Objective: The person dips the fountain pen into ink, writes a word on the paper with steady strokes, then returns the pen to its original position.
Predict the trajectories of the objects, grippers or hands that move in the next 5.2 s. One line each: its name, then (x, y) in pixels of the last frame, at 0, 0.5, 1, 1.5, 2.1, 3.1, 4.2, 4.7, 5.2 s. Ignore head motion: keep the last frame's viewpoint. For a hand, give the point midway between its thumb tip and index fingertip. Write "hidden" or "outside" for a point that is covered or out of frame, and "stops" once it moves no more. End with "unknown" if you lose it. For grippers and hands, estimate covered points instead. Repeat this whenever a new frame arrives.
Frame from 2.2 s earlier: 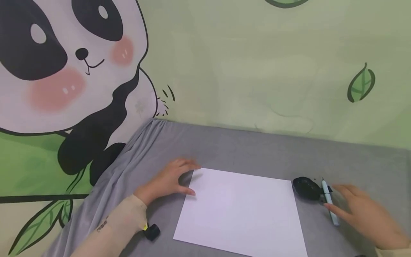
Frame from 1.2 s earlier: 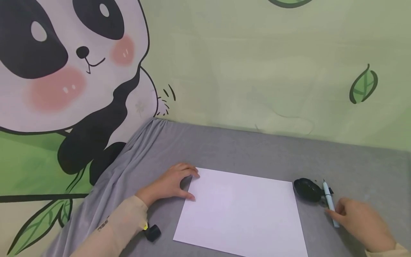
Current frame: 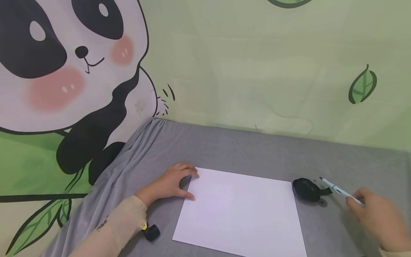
light blue fountain pen: (342, 192) (348, 186) (351, 184) (349, 186) (346, 184) (331, 188) (330, 190) stops
right hand: (336, 194) (341, 187) (341, 180) (338, 178) (334, 174) (321, 180) (317, 183) (316, 182) (313, 185)

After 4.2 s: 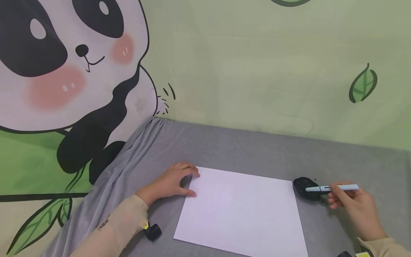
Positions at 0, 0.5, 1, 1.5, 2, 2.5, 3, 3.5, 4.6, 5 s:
light blue fountain pen: (331, 188) (329, 188) (328, 189) (335, 187) (336, 184) (334, 177) (316, 171) (295, 171) (264, 186) (264, 189)
right hand: (317, 181) (316, 181) (313, 184) (318, 181) (316, 178) (313, 171) (295, 165) (274, 166) (244, 181) (244, 183)

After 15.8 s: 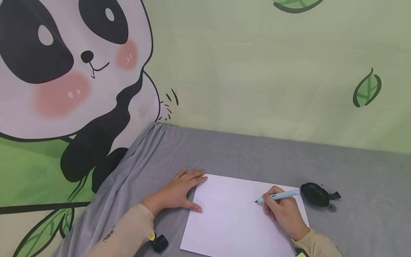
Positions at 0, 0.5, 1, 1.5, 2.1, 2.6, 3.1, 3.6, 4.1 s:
light blue fountain pen: (277, 197) (276, 197) (276, 198) (274, 199) (272, 201) (271, 202) stops
right hand: (257, 193) (257, 194) (255, 194) (254, 196) (252, 198) (251, 198) stops

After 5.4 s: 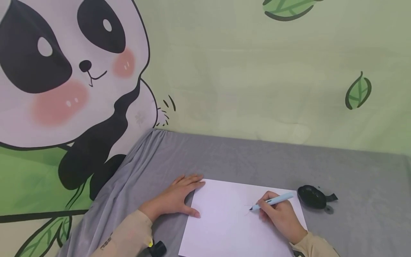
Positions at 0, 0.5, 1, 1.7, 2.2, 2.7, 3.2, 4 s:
light blue fountain pen: (272, 202) (275, 200) (274, 199) (275, 200) (277, 200) (278, 200) stops
right hand: (252, 197) (255, 194) (255, 195) (256, 196) (257, 196) (258, 196) (259, 197) (262, 197)

